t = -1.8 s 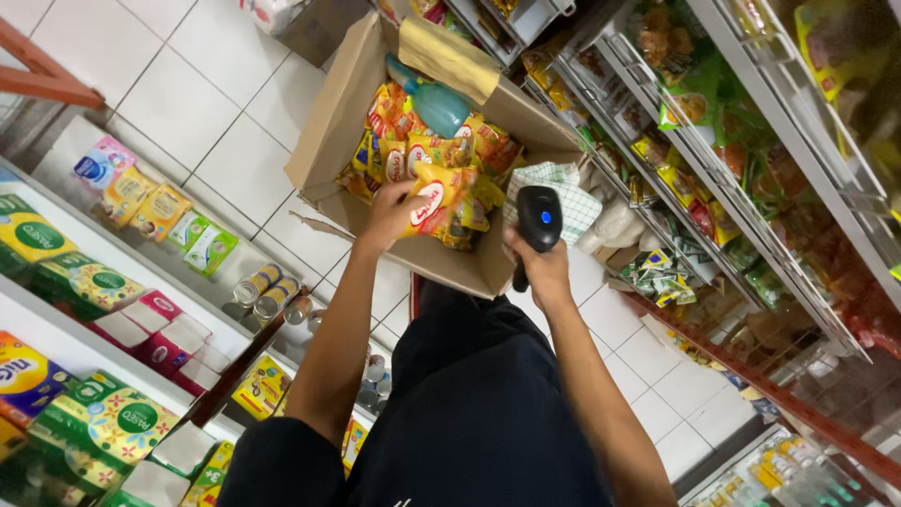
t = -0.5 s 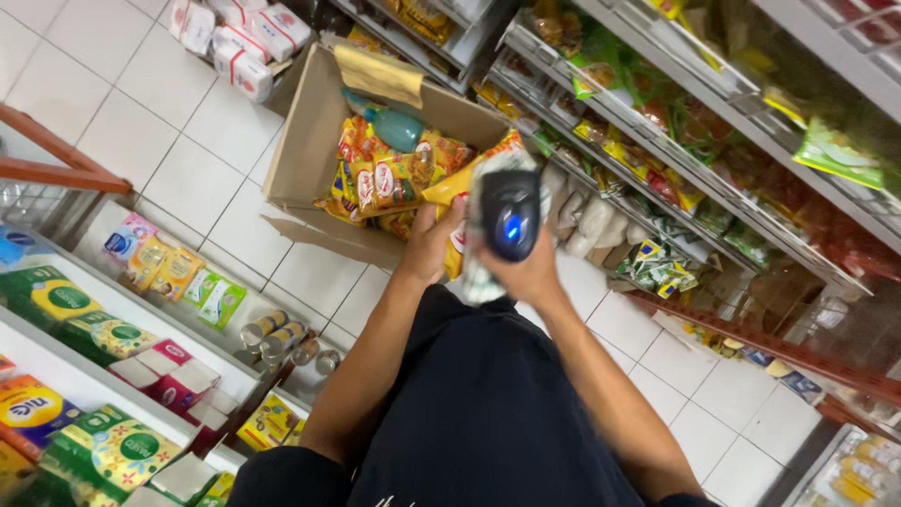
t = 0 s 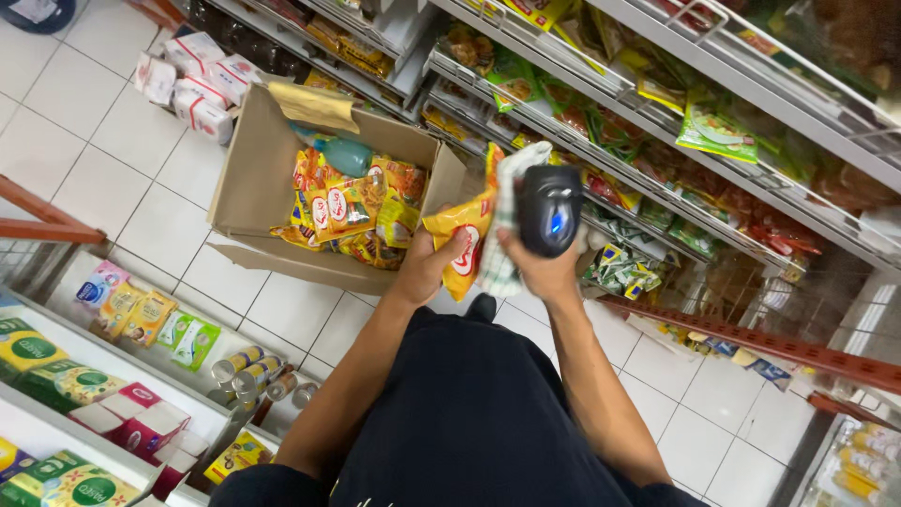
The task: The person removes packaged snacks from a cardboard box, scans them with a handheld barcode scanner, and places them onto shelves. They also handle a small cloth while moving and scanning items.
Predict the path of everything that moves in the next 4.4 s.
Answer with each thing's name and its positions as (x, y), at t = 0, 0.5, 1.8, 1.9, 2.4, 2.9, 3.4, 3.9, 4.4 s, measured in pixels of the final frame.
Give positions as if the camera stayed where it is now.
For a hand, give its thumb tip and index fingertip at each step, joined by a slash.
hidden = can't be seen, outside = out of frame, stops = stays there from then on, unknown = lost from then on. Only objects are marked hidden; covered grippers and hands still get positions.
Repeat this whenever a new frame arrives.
black barcode scanner: (549, 210) (567, 218) (519, 224) (498, 231) (492, 248) (510, 216) (447, 185) (478, 207) (503, 201)
green and white checkered cloth: (510, 218) (512, 230) (491, 219) (503, 199) (505, 209) (455, 246) (394, 234) (422, 234) (430, 236)
yellow Sasa packet with red label: (465, 230) (449, 221) (476, 187) (471, 187) (479, 168) (409, 198) (316, 219) (321, 209) (413, 235)
left hand: (465, 233)/(472, 220) (444, 226)/(449, 214) (465, 201)/(477, 190) (466, 203)/(480, 198) (458, 196)/(477, 176) (382, 212)/(407, 190) (276, 237)/(292, 210) (275, 228)/(293, 207) (371, 199)/(390, 193)
right hand: (498, 236)/(521, 191) (518, 235)/(543, 204) (480, 239)/(496, 215) (468, 239)/(490, 204) (470, 254)/(513, 204) (474, 235)/(482, 208) (415, 219)/(426, 197) (458, 228)/(467, 223) (475, 214)/(481, 198)

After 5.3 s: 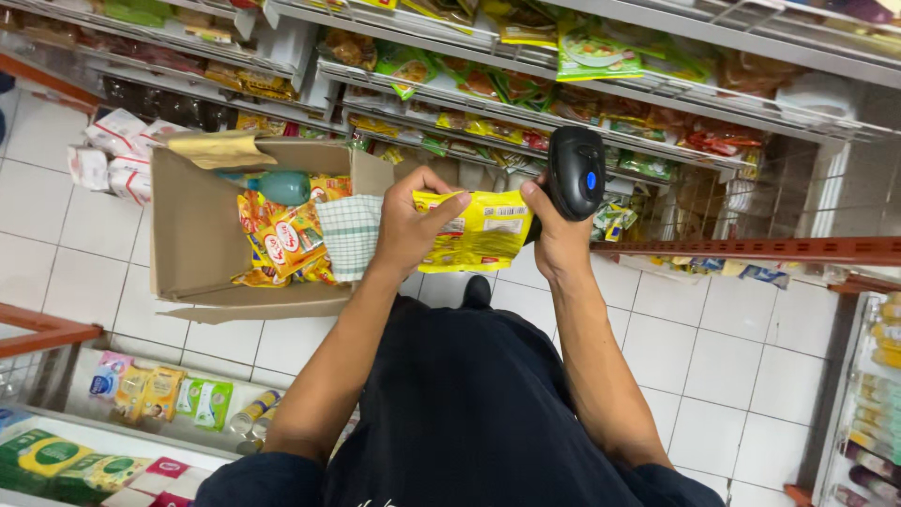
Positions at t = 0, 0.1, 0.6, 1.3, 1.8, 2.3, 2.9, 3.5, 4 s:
black barcode scanner: (573, 175) (588, 176) (594, 184) (478, 223) (437, 228) (513, 177) (624, 124) outside outside
yellow Sasa packet with red label: (472, 231) (490, 234) (535, 230) (431, 174) (386, 185) (434, 184) (508, 29) outside outside
left hand: (467, 199)/(449, 202) (483, 203)/(464, 201) (530, 206)/(521, 204) (405, 164)/(404, 170) (364, 174)/(364, 178) (443, 251)/(436, 242) (442, 85)/(429, 5) outside outside
right hand: (526, 193)/(546, 175) (538, 194)/(559, 175) (548, 213)/(558, 193) (466, 259)/(481, 238) (425, 261)/(438, 241) (470, 209)/(489, 160) (555, 134)/(596, 94) outside outside

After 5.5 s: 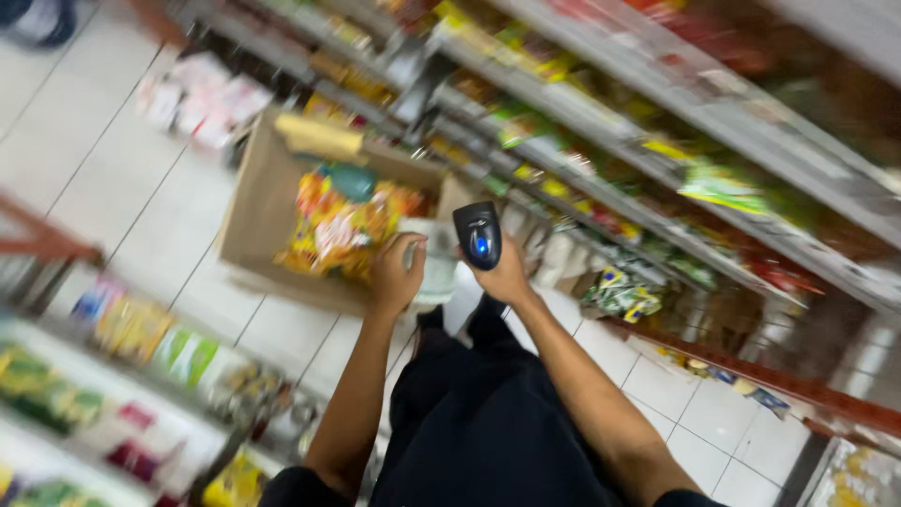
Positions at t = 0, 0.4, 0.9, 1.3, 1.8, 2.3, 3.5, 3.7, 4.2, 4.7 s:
black barcode scanner: (479, 235) (374, 259) (386, 251) (386, 250) (383, 247) (394, 235) (447, 235) (445, 233) (454, 234) (412, 262)
green and white checkered cloth: (435, 261) (370, 241) (354, 246) (355, 242) (359, 241) (373, 244) (384, 219) stops
yellow Sasa packet with green label: hidden hidden (380, 240) (386, 242) (383, 231) (315, 213) (379, 268) (380, 271) (373, 268) (358, 268)
left hand: (421, 246)/(422, 240) (364, 271)/(360, 260) (379, 244)/(371, 249) (392, 249)/(384, 256) (388, 246)/(383, 244) (314, 225)/(313, 222) (341, 264)/(353, 251) (338, 261)/(357, 258) (304, 258)/(331, 239) (349, 271)/(359, 256)
right hand: (458, 253)/(467, 238) (373, 277)/(369, 258) (374, 269)/(380, 258) (373, 267)/(379, 255) (372, 265)/(377, 253) (379, 258)/(388, 249) (424, 261)/(430, 246) (422, 268)/(428, 246) (425, 257)/(436, 239) (388, 278)/(398, 254)

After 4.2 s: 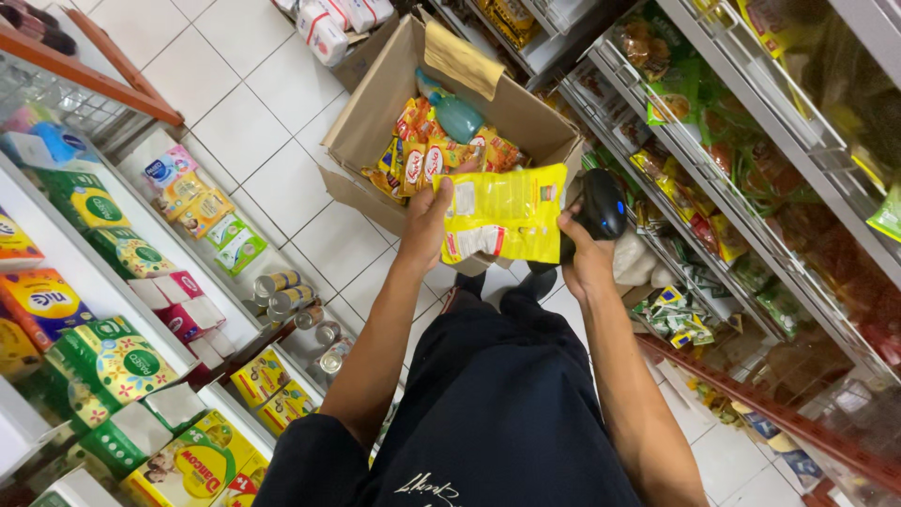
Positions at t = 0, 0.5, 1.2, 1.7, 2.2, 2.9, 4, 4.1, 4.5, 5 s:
black barcode scanner: (600, 207) (567, 223) (645, 215) (594, 229) (560, 237) (558, 212) (601, 214) (618, 206) (616, 240) (547, 246)
green and white checkered cloth: (526, 167) (526, 167) (526, 167) (526, 167) (526, 167) (522, 214) (566, 214) (581, 203) (570, 241) (510, 256)
yellow Sasa packet with green label: (504, 215) (510, 212) (560, 211) (510, 208) (501, 210) (461, 220) (508, 203) (517, 225) (505, 195) (520, 180)
left hand: (446, 183)/(471, 172) (504, 212)/(514, 199) (528, 225)/(531, 186) (491, 201)/(496, 196) (485, 206)/(488, 208) (443, 208)/(448, 206) (495, 192)/(510, 197) (516, 211)/(531, 214) (470, 177)/(488, 168) (502, 200)/(522, 196)
right hand: (558, 221)/(576, 206) (535, 232)/(553, 210) (591, 221)/(607, 209) (558, 243)/(562, 243) (529, 258)/(537, 263) (526, 223)/(538, 220) (561, 223)/(571, 222) (570, 214)/(580, 214) (574, 248)/(586, 246) (514, 269)/(528, 262)

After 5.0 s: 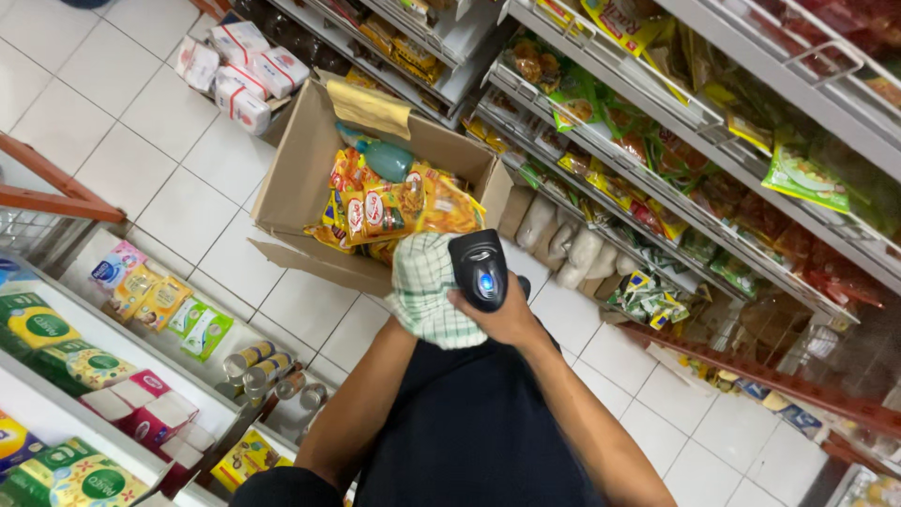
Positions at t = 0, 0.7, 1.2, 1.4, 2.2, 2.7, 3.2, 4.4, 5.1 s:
black barcode scanner: (479, 269) (481, 237) (502, 234) (546, 241) (791, 281) (889, 318) outside outside outside
green and white checkered cloth: (434, 290) (456, 235) (480, 216) stops
yellow Sasa packet with green label: (445, 211) (385, 262) (437, 250) (459, 234) (687, 233) (852, 220) outside outside outside
left hand: (431, 235)/(453, 225) (366, 248)/(402, 236) (424, 232)/(419, 216) (439, 219)/(435, 195) (613, 222)/(632, 188) (807, 213)/(840, 122) outside outside outside
right hand: (453, 298)/(466, 289) (456, 248)/(477, 234) (476, 244)/(480, 244) (526, 246)/(524, 247) (712, 281)/(693, 236) (793, 288)/(845, 273) outside outside outside

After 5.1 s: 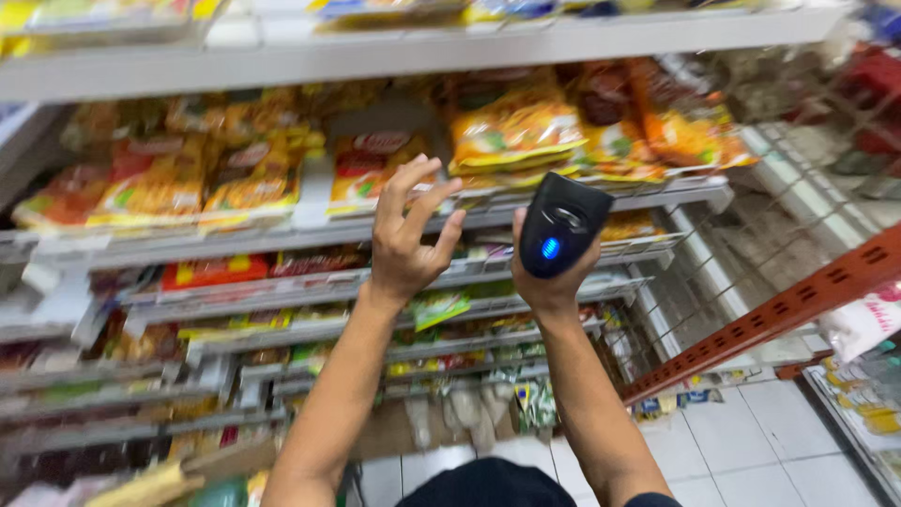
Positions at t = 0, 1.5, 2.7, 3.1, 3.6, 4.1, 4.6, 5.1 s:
black barcode scanner: (562, 225) (292, 504) (296, 465) (297, 503) outside stops
folded yellow cloth: (148, 483) (148, 483) (148, 483) (148, 483) (148, 483) (151, 473) (140, 499) outside
left hand: (459, 211)/(454, 186) (290, 500)/(278, 506) outside outside outside (221, 437)/(243, 433) (256, 479)/(269, 473) (241, 504)/(248, 490)
right hand: (521, 211)/(546, 198) outside (270, 504)/(278, 480) outside/(298, 501) (284, 505)/(289, 490) (253, 484)/(262, 471) (260, 458)/(258, 463) (231, 463)/(235, 463)

